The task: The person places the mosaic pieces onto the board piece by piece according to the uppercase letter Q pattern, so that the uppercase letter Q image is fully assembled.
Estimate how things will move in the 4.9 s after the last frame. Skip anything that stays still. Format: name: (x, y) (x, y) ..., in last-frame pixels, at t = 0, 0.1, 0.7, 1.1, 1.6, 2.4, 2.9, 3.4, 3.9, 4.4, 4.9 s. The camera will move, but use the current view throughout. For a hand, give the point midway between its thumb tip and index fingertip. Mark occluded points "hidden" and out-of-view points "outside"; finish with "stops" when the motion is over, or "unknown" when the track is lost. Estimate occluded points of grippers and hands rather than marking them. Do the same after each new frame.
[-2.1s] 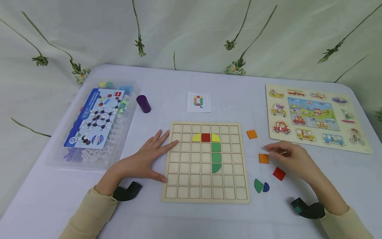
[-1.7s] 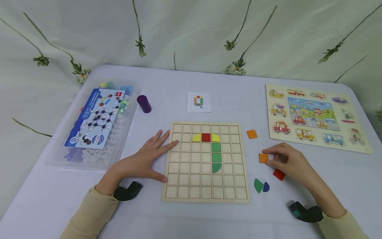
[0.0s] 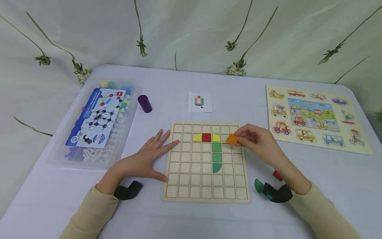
orange square tile: (232, 139) (225, 138) (198, 141) (197, 144) stops
orange square tile: (252, 134) (252, 134) (252, 134) (252, 134) (252, 134) (252, 134) (252, 135) (251, 138) (251, 138) (240, 134) (212, 137)
right hand: (228, 138) (222, 137) (193, 139) (192, 142) (192, 143) (237, 127) (243, 135) (242, 138) (243, 138) (235, 132) (207, 135)

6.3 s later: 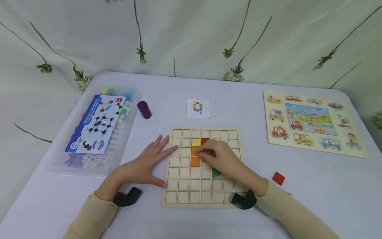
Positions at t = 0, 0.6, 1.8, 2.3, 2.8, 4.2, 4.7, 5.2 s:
green quarter-circle tile: (257, 188) (257, 188) (257, 188) (259, 183) (258, 182) (195, 169) stops
right hand: (191, 155) (250, 143) (247, 185) (249, 184) (248, 181) (187, 167) stops

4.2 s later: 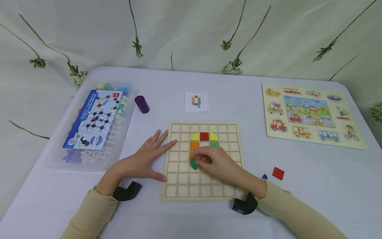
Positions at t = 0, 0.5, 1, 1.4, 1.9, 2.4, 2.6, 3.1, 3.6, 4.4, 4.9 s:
red square tile: (278, 173) (278, 173) (278, 173) (278, 173) (278, 173) (279, 172) (279, 172) (279, 173) (273, 160) (215, 146) (205, 163)
right hand: (186, 162) (186, 164) (186, 164) (206, 152) (266, 157) (269, 172) (269, 173) (270, 173) (264, 158) (210, 144) (199, 161)

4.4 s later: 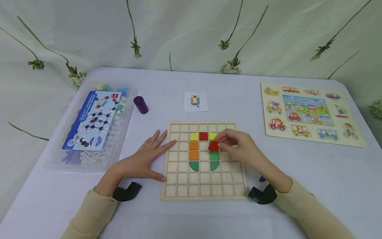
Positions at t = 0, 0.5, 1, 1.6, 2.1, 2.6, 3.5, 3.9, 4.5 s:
red square tile: (214, 146) (204, 163) stops
blue semicircle tile: (263, 179) (263, 179) (263, 179) (263, 179) (263, 179) (263, 176) (218, 174) (215, 175) (215, 176)
right hand: (209, 144) (198, 161) (198, 164) (213, 145) (254, 168) (255, 177) (209, 176) (207, 177) (207, 180)

